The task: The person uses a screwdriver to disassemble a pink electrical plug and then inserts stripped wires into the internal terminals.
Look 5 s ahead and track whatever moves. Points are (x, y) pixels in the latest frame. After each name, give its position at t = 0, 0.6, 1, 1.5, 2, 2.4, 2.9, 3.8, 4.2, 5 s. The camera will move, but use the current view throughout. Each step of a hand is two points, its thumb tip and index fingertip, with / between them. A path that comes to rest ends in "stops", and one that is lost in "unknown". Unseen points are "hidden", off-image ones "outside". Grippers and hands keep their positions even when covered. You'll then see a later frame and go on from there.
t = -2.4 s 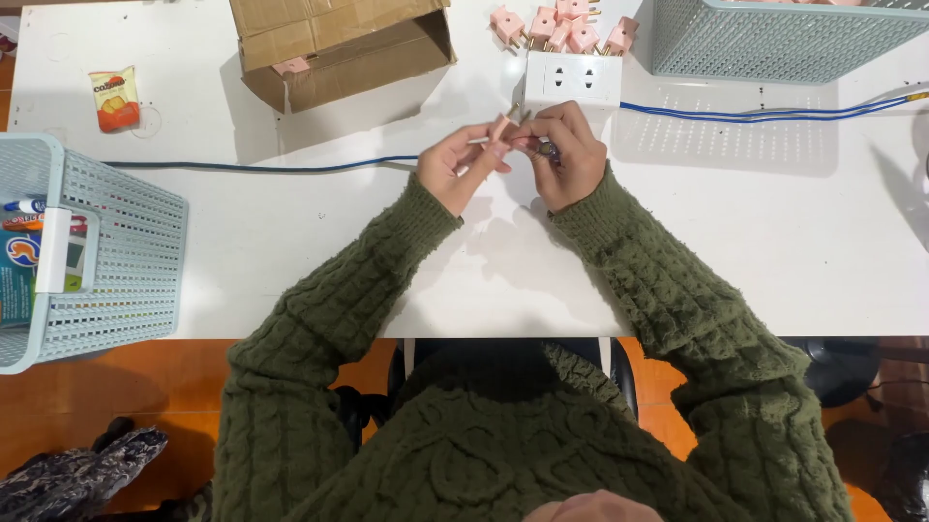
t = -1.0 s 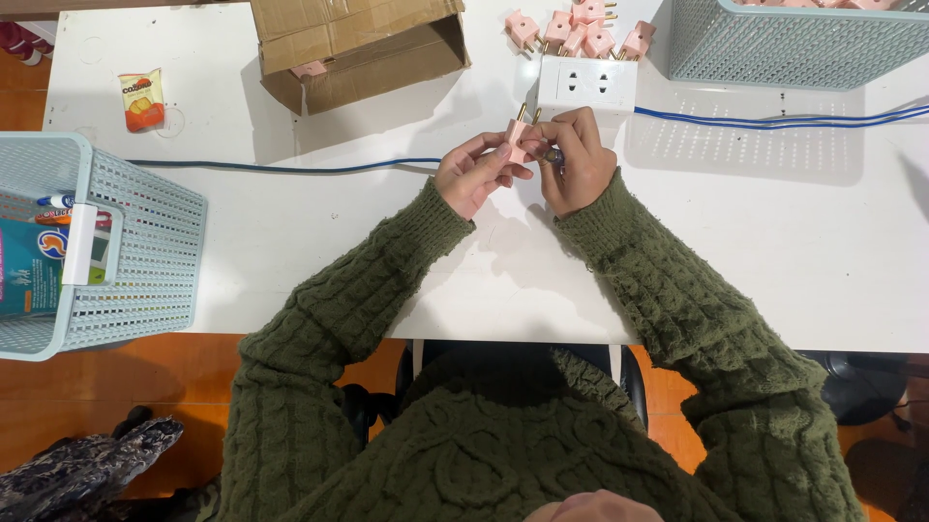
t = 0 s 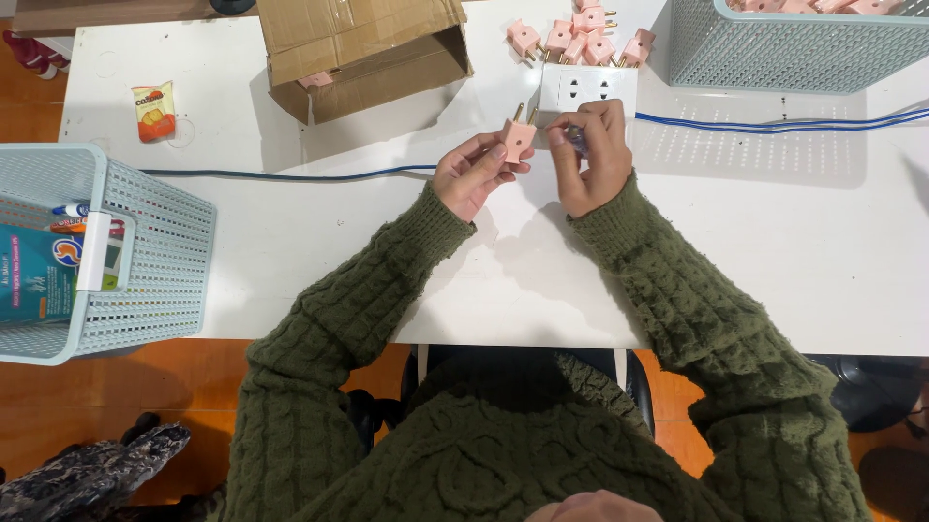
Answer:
pink two-pin plug: (517, 139) (489, 116) (490, 117) (492, 119) (495, 121) stops
clear-handled screwdriver: (568, 133) (589, 116) (563, 140) (559, 151) stops
left hand: (505, 150)/(517, 135) (475, 130)/(488, 115) (474, 129)/(488, 115) (478, 131)/(491, 116) (486, 134)/(486, 129) (492, 139)/(488, 133) (495, 143)/(493, 139) (498, 142)/(495, 128) stops
right hand: (560, 126)/(554, 129) (583, 134)/(606, 127) (567, 144)/(572, 131) (561, 155)/(563, 146) (562, 152)/(562, 142) (567, 147)/(561, 134) (563, 152)/(570, 144) stops

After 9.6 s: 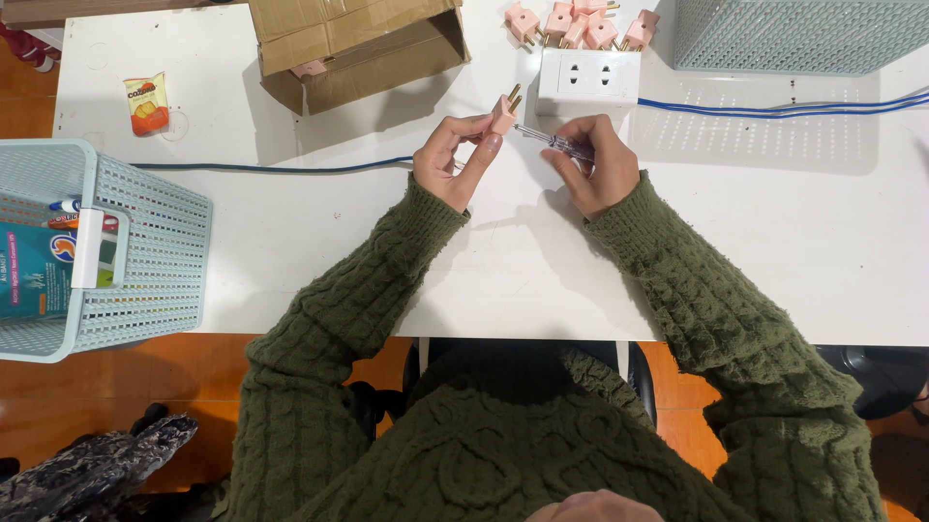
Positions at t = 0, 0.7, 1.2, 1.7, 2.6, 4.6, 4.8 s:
pink two-pin plug: (504, 117) (501, 117) (500, 116) (500, 118) (485, 141) hidden hidden
clear-handled screwdriver: (557, 142) (557, 142) (556, 144) (548, 152) (540, 161) hidden hidden
left hand: (499, 143)/(493, 125) (497, 142)/(492, 124) (496, 143)/(491, 124) (492, 140)/(490, 126) (473, 149)/(473, 135) (399, 138)/(370, 104) (441, 175)/(416, 155)
right hand: (545, 151)/(564, 138) (550, 143)/(559, 136) (549, 145)/(557, 138) (540, 155)/(550, 150) (545, 160)/(540, 141) (380, 61)/(392, 48) (431, 137)/(419, 106)

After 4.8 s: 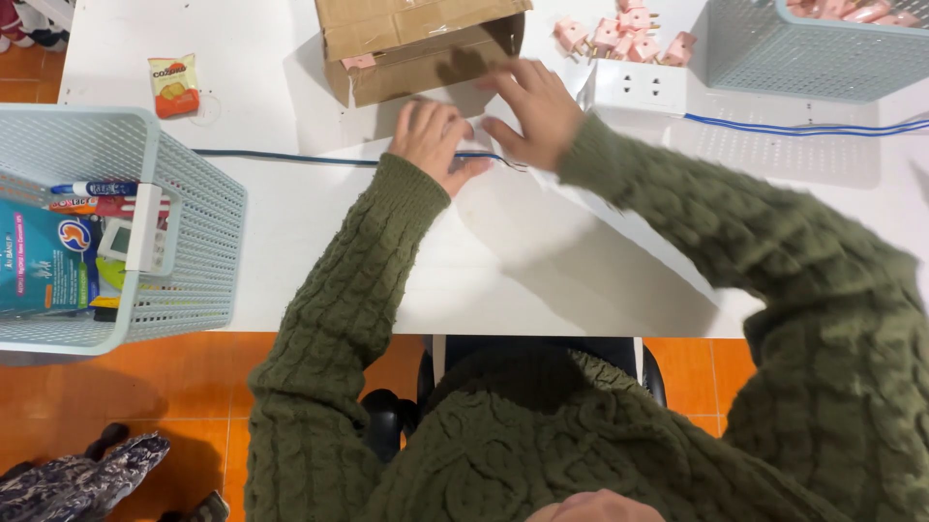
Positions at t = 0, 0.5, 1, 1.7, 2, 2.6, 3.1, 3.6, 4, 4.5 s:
dark blue cable with stripped ends: (348, 162) (358, 147) (371, 151) stops
left hand: (491, 158)/(462, 139) (548, 137)/(533, 143) (578, 161)/(566, 163) stops
right hand: (489, 118)/(481, 86) (595, 152)/(601, 118) (596, 156)/(595, 152) (597, 157)/(596, 154) stops

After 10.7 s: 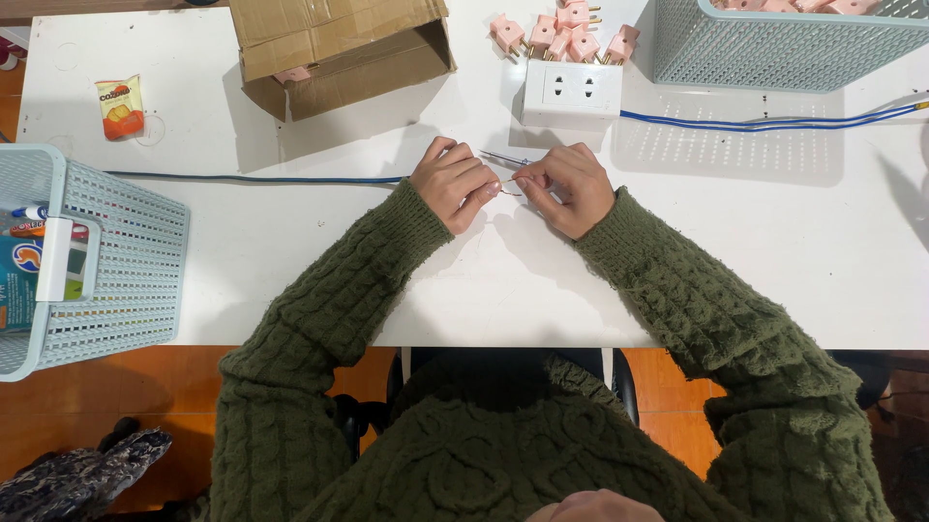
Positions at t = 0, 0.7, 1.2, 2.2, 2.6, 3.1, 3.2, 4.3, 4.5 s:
clear-handled screwdriver: (523, 164) (523, 164) (534, 165) (621, 98) (627, 90) (613, 101) (612, 110) (590, 131) (596, 131)
dark blue cable with stripped ends: (300, 180) (295, 181) (276, 178) (270, 173) stops
pink two-pin plug: (559, 43) (559, 43) hidden hidden hidden (507, 142) (514, 173) (518, 201) (517, 197)
left hand: (498, 185)/(487, 192) (494, 183)/(482, 186) (442, 144)/(438, 154) unknown
right hand: (520, 179)/(521, 178) (517, 177)/(517, 173) (537, 175)/(549, 156) (629, 117)/(626, 111) (632, 108)/(633, 97) (621, 102)/(627, 95) (620, 103)/(624, 97) (595, 129)/(617, 78) (605, 129)/(630, 74)

